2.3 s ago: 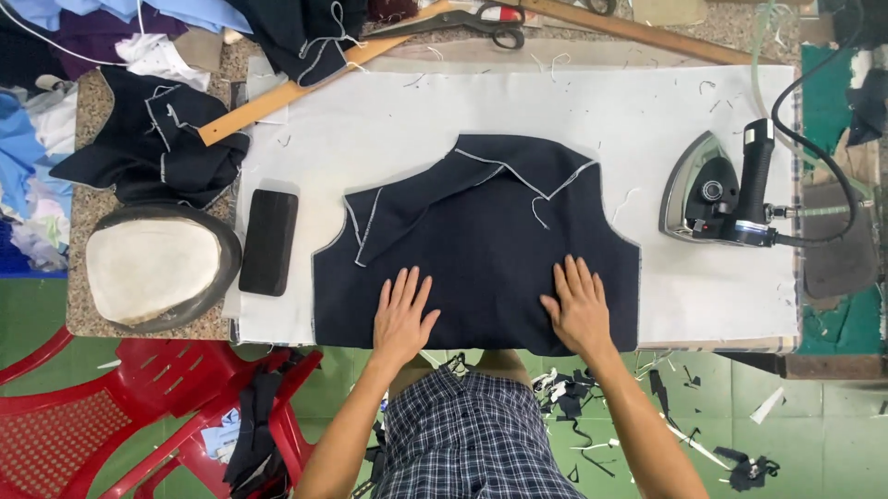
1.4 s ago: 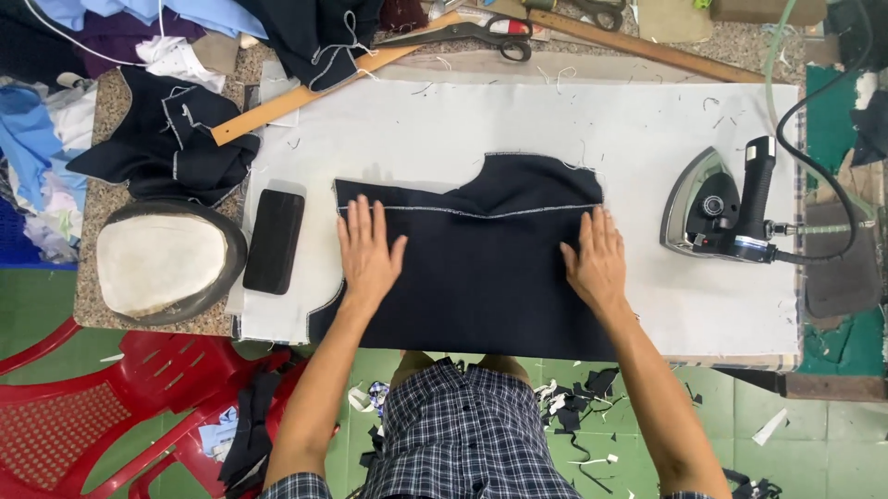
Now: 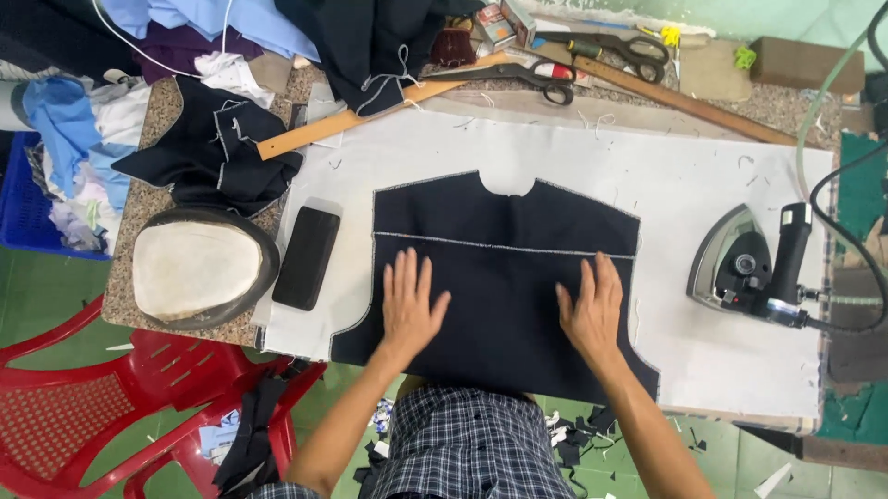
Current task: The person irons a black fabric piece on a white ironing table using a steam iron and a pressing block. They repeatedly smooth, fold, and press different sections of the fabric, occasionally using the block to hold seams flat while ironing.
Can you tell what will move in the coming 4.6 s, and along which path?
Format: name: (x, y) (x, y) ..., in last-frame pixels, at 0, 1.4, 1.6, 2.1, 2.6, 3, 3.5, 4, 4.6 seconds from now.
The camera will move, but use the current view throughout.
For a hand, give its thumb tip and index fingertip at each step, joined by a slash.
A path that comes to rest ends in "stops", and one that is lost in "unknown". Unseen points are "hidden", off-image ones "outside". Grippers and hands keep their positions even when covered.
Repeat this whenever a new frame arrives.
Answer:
black fabric panel with white seam: (499, 284) (484, 297) stops
steam iron with black handle: (752, 266) (752, 266) (751, 266) (652, 299) (416, 279) (393, 265) (402, 264) (422, 285) (367, 299)
black rectangular pressing block: (307, 258) (307, 258) (307, 258) (307, 258) (307, 258) (307, 258) (309, 315) (553, 334) (541, 334)
left hand: (445, 291)/(428, 259) (448, 357)/(425, 323) (469, 361)/(444, 326) (424, 347)/(392, 320) (391, 323)/(358, 298) (332, 272)/(299, 252) (333, 331)/(296, 306) (565, 349)/(552, 317) (420, 334)/(375, 339)
right hand: (559, 283)/(583, 260) (750, 277)/(798, 266) (774, 235)/(783, 237) (648, 289)/(657, 252) (387, 282)/(400, 256) (367, 268)/(382, 242) (367, 264)/(376, 239) (390, 295)/(401, 266) (346, 316)/(347, 284)

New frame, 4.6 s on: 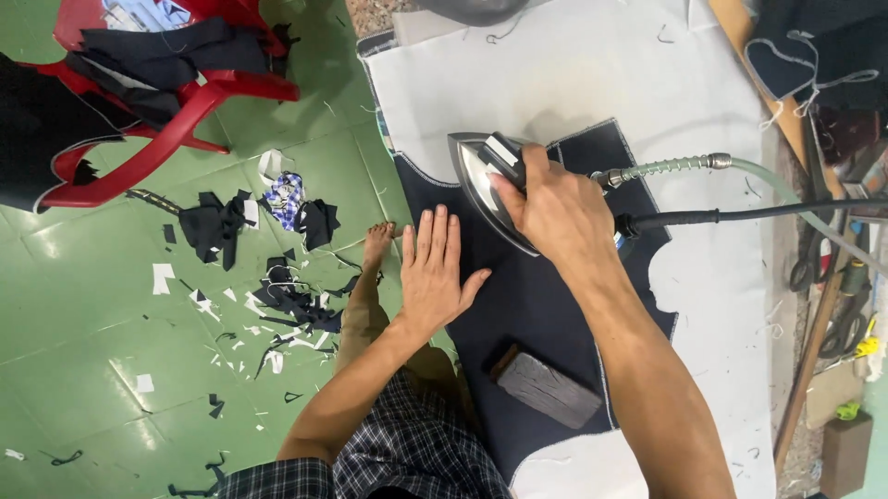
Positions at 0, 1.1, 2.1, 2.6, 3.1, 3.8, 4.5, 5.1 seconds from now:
steam iron with black handle: (516, 191) (575, 193) (567, 196) (566, 240) (555, 185) (554, 139) (557, 210) (591, 323)
black rectangular pressing block: (547, 387) (547, 387) (549, 389) (544, 381) (520, 318) (509, 303) (407, 258) (518, 141)
left hand: (491, 270)/(456, 216) (485, 253)/(451, 206) (539, 420)/(575, 398) (535, 407)/(575, 395) (524, 347)/(549, 325) (514, 335)/(537, 300) (417, 295)/(425, 257) (546, 210)/(571, 184)
right hand: (495, 183)/(531, 159) (557, 154)/(592, 163) (557, 159)/(584, 142) (550, 217)/(581, 208) (539, 162)/(573, 153) (537, 102)/(585, 93) (552, 178)/(585, 175) (586, 302)/(609, 297)

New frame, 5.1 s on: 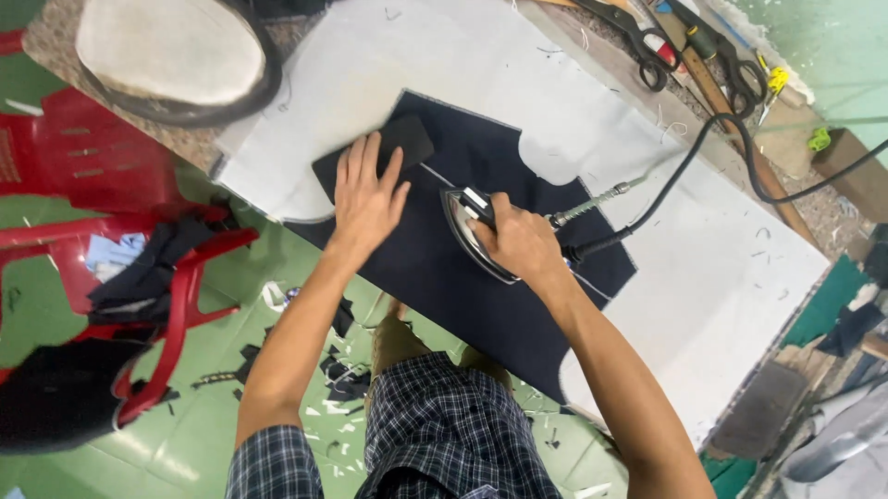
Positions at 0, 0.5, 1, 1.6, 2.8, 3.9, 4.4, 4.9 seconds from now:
steam iron with black handle: (497, 236) (514, 243) (566, 260) (609, 288) (642, 313) (644, 315) (624, 299) (607, 284)
black rectangular pressing block: (373, 158) (397, 162) (397, 162) hidden hidden hidden hidden hidden
left hand: (408, 187)/(404, 159) (637, 322)/(603, 292) (656, 336)/(621, 298) (631, 393)/(611, 367) (608, 397)/(580, 375) (584, 352)/(544, 342) (578, 354)/(542, 343) (577, 355)/(541, 343)
right hand: (475, 225)/(496, 209) (481, 237)/(498, 215) (535, 256)/(543, 229) (584, 278)/(598, 254) (621, 302)/(633, 281) (623, 310)/(637, 286) (605, 288)/(619, 268) (589, 271)/(602, 248)

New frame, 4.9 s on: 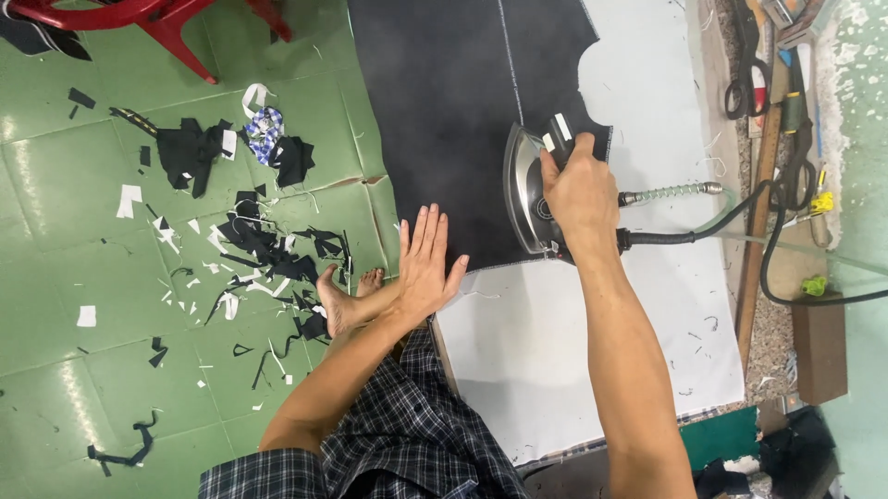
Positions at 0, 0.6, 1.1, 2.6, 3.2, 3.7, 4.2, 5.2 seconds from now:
steam iron with black handle: (552, 190) (552, 242) (535, 261) (473, 270) (470, 276) (486, 306) (482, 278) (556, 242)
left hand: (467, 257)/(446, 216) (446, 267)/(416, 230) (432, 269)/(412, 234) (372, 293)/(350, 262) (437, 309)/(392, 257) (441, 313)/(397, 256) (439, 313)/(397, 258) (441, 314)/(398, 246)
right hand: (549, 155)/(577, 151) (541, 215)/(569, 208) (519, 250)/(545, 231) (451, 238)/(485, 230) (453, 245)/(485, 226) (468, 275)/(498, 268) (470, 243)/(491, 241) (530, 209)/(544, 212)

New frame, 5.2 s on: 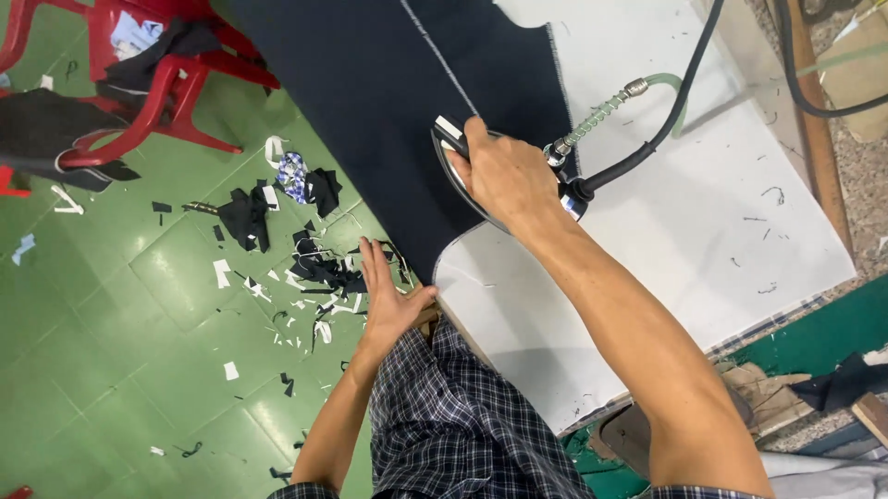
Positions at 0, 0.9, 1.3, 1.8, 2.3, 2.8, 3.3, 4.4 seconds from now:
steam iron with black handle: (499, 177) (566, 158) (589, 165) (582, 171) stops
left hand: (440, 289)/(375, 239) (471, 246)/(432, 205) (472, 246)/(435, 204) (473, 245)/(436, 205) (468, 246)/(433, 208) (476, 250)/(450, 208) (527, 256)/(508, 208) (527, 258)/(507, 209)
right hand: (454, 156)/(477, 151) (537, 111)/(567, 118) (569, 118)/(595, 124) (561, 121)/(601, 123) (568, 119)/(609, 117) stops

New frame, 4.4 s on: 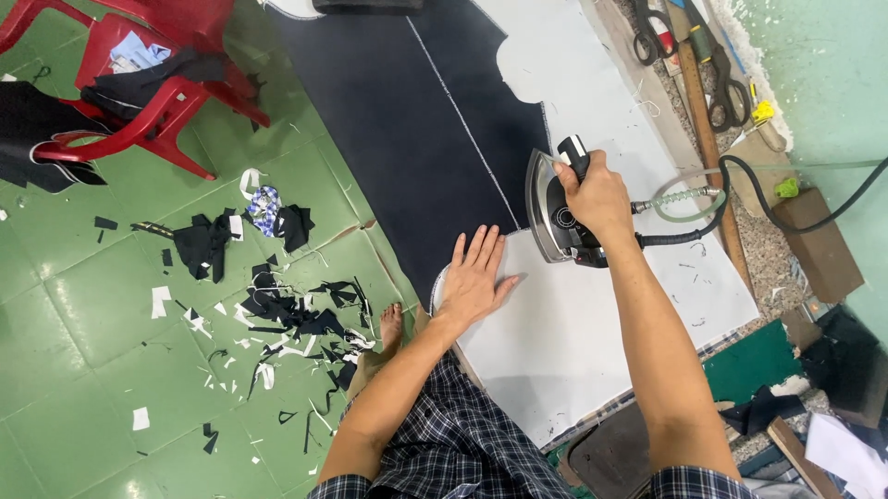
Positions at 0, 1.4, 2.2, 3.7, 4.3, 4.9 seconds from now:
steam iron with black handle: (569, 207) (567, 190) (465, 98) (460, 91) (462, 108) (482, 152)
black rectangular pressing block: (368, 4) (368, 4) outside outside outside hidden
left hand: (519, 280)/(503, 239) (427, 190)/(428, 155) outside outside (404, 58)/(411, 17) (400, 33)/(410, 8)
right hand: (560, 165)/(586, 171) (558, 162)/(584, 162) (445, 94)/(471, 86) (438, 86)/(460, 85) (439, 90)/(463, 76) (462, 147)/(489, 143)

